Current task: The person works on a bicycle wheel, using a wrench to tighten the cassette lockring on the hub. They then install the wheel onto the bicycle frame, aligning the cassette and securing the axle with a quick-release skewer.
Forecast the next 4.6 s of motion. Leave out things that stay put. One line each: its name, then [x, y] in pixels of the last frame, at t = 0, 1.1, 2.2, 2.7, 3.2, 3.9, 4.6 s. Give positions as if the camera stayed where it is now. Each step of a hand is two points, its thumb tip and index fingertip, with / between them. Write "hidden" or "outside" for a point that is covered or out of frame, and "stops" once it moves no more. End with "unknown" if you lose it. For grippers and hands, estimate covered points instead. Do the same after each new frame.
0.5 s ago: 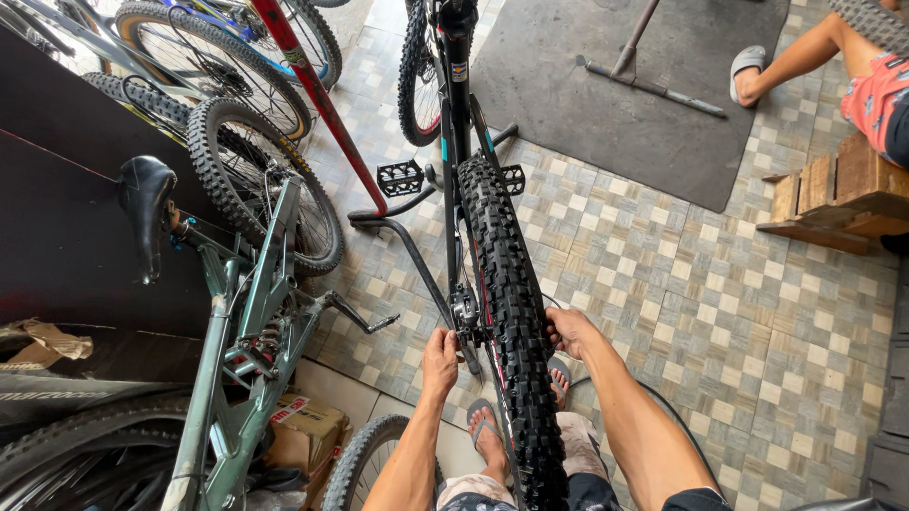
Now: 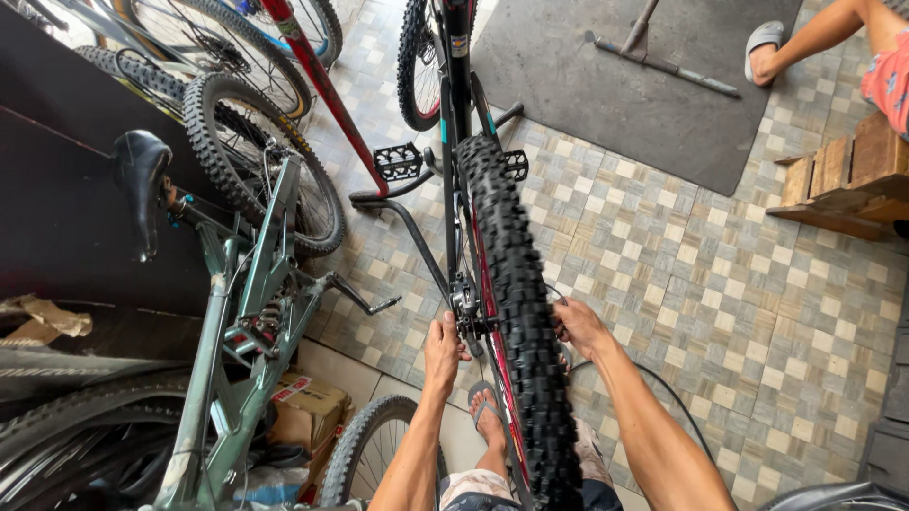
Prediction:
black mountain bike with red rims: [466, 163] [466, 163] [455, 165] [439, 171] [481, 232] [498, 261] [518, 282]
left hand: [450, 314]/[456, 335] [479, 355]/[458, 335] [494, 371]/[457, 350] [518, 378]/[479, 362] [571, 481]/[525, 438] [589, 437]/[544, 415] [545, 404]/[510, 387]
right hand: [550, 310]/[553, 315] [536, 321]/[536, 337] [365, 78]/[401, 97] [373, 71]/[409, 97] [428, 167]/[456, 184] [489, 301]/[491, 291] [521, 340]/[511, 315]

